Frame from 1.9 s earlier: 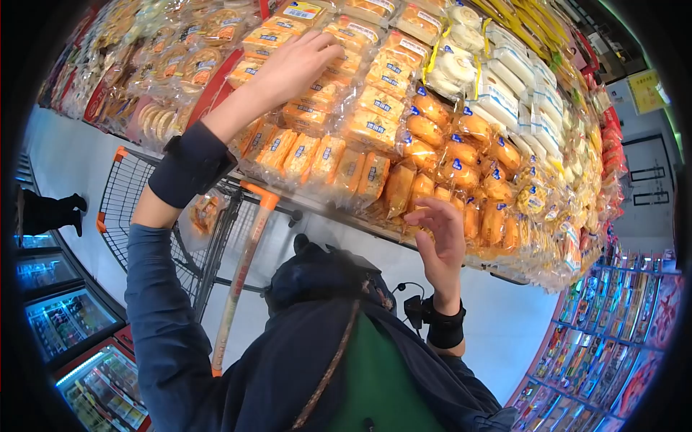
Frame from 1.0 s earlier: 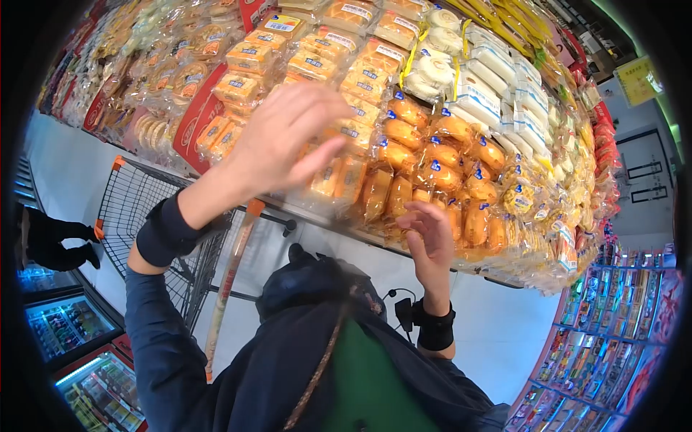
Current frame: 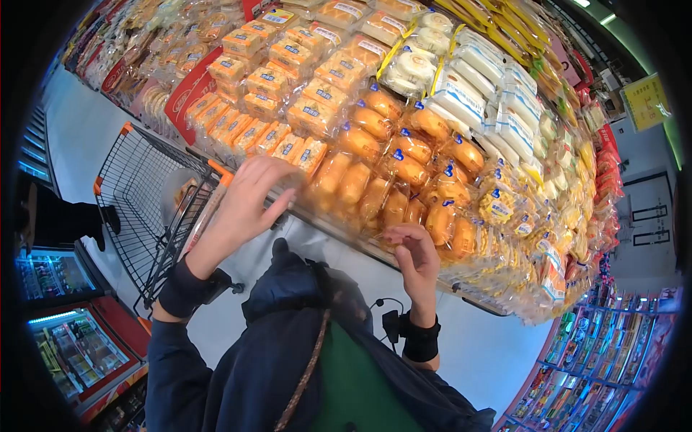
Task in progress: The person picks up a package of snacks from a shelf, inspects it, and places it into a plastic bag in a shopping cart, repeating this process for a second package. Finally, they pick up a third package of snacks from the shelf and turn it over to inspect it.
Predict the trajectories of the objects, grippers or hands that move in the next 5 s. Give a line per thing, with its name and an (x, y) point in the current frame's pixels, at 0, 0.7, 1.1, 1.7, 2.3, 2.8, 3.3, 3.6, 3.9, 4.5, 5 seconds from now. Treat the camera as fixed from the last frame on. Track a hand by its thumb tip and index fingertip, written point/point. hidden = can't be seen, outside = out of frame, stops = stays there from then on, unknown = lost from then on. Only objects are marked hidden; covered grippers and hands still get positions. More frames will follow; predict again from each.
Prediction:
wire shopping cart with orange corners: (157, 205) (157, 205) (153, 212) (158, 214) (159, 224) (162, 227) stops
left hand: (287, 194)/(293, 171) (204, 239)/(191, 226) (165, 278)/(160, 275) (167, 281)/(169, 287) (172, 300)/(174, 304) (161, 308)/(158, 302) (153, 317)/(140, 305) (136, 315)/(129, 307) (118, 294)/(111, 286) (119, 283)/(114, 275) (133, 259)/(130, 251)
right hand: (394, 249)/(395, 230) (369, 274)/(361, 263) (312, 269)/(303, 260) (256, 279)/(246, 273) (217, 295)/(209, 288) (186, 292)/(179, 287) (147, 269)/(142, 265) (135, 226)/(134, 225) (160, 224)/(161, 222) (185, 226)/(183, 227) (204, 228)/(201, 225)

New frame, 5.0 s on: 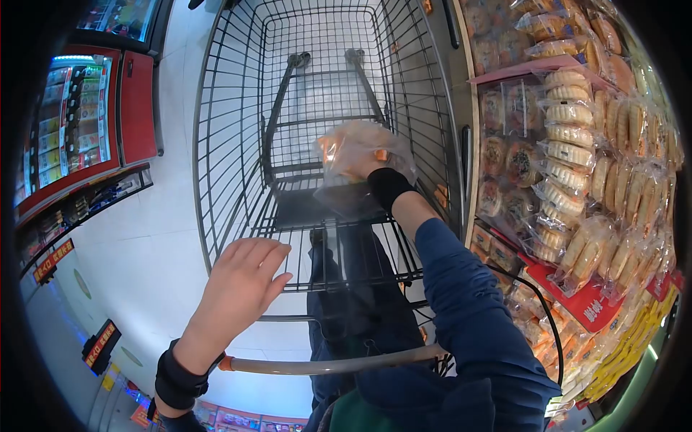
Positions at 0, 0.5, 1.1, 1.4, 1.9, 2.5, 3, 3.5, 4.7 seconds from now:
orange sachima snack pack with blue label: hidden hidden (348, 261) outside outside outside outside outside outside
left hand: (284, 278)/(285, 251) (277, 301)/(276, 278) (252, 413)/(241, 403) outside outside outside outside outside outside
right hand: (348, 166)/(345, 156) (343, 176)/(344, 164) (357, 282)/(362, 234) outside outside outside outside outside outside

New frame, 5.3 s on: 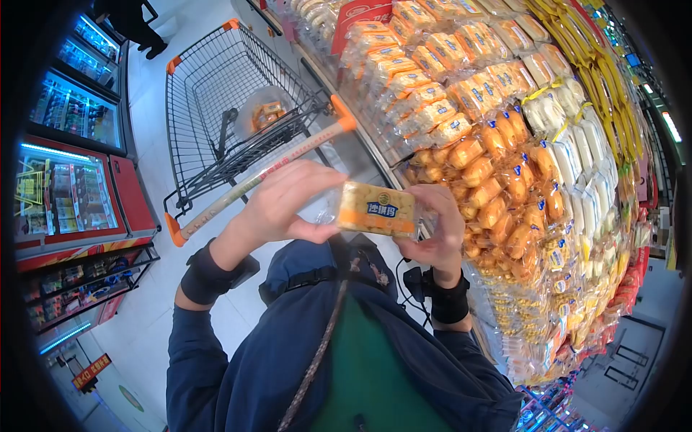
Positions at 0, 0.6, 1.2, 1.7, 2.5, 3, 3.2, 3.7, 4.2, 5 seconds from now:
orange sachima snack pack with blue label: (376, 210) (404, 216) (459, 239) (471, 231) (422, 17) (419, 10) (419, 11) (421, 7) (418, 2) (418, 2)
left hand: (337, 225)/(342, 177) (373, 239)/(381, 192) (440, 256)/(460, 218) (475, 244)/(505, 213) (416, 12)/(443, 0) (415, 2)/outside (414, 3)/outside (420, 7)/outside (471, 50)/(491, 46) (495, 67)/(516, 60)
right hand: (392, 231)/(412, 189) (427, 234)/(443, 192) (477, 264)/(499, 230) (479, 253)/(506, 227) (479, 145)/(503, 120) (470, 124)/(490, 100) (468, 121)/(486, 97) (468, 122)/(486, 99) (476, 145)/(494, 121) (492, 193)/(510, 172)

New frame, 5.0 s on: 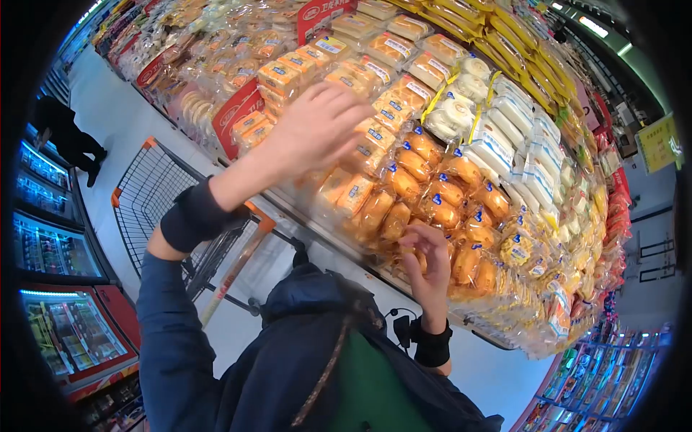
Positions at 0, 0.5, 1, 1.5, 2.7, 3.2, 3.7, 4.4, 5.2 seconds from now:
orange sachima snack pack with blue label: hidden hidden hidden hidden hidden hidden hidden (192, 234) (142, 345)
left hand: (352, 129)/(369, 109) (279, 287)/(277, 269) (213, 331)/(200, 319) (157, 351)/(147, 341) (134, 314)/(127, 305) (139, 284)/(135, 274) (143, 280)/(140, 271) (133, 301)/(127, 291) (146, 355)/(135, 333)
right hand: (402, 254)/(411, 227) (385, 301)/(379, 284) (314, 311)/(301, 301) (206, 317)/(194, 308) (209, 233)/(212, 229) (213, 236)/(209, 232) (213, 236)/(210, 231) (192, 237)/(195, 233) (159, 349)/(126, 343)

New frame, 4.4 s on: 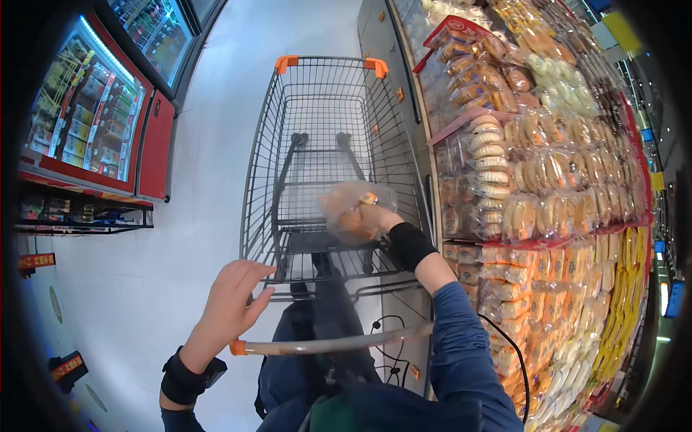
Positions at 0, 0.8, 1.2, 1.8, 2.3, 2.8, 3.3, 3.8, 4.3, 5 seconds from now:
orange sachima snack pack with blue label: (354, 221) (316, 422) outside outside outside outside (373, 409) (360, 415) (344, 423) outside
left hand: (269, 291)/(271, 272) (302, 426)/(298, 393) outside outside outside outside outside/(337, 394) outside/(333, 399) (314, 422)/(320, 425) (310, 423)/outside
right hand: (354, 228)/(354, 221) (332, 425)/outside outside outside outside outside/(348, 405) (375, 431)/(387, 381) outside/(386, 386) (364, 430)/(393, 405) (358, 429)/outside

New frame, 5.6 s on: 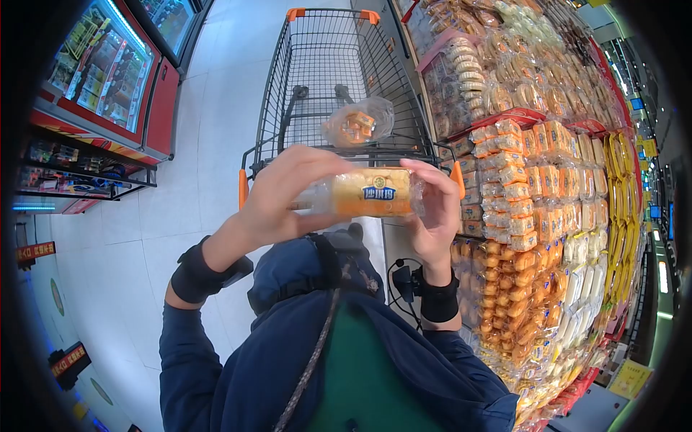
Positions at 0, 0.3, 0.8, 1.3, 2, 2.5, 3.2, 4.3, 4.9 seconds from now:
orange sachima snack pack with blue label: (372, 192) (366, 196) (364, 204) (362, 177) (399, 197) (489, 226) (558, 211) (577, 188) (590, 199)
left hand: (339, 211)/(351, 168) (344, 183)/(343, 186) (345, 171)/(340, 201) (343, 199)/(342, 152) (374, 215)/(387, 174) (465, 235)/(492, 209) (540, 201)/(564, 199) (566, 184)/(581, 189) (551, 230)/(563, 231)
right hand: (396, 207)/(417, 173) (391, 181)/(385, 185) (394, 175)/(377, 198) (377, 201)/(397, 157) (398, 222)/(418, 180) (472, 246)/(493, 221) (538, 268)/(551, 258) (550, 265)/(556, 255) (546, 272)/(552, 262)

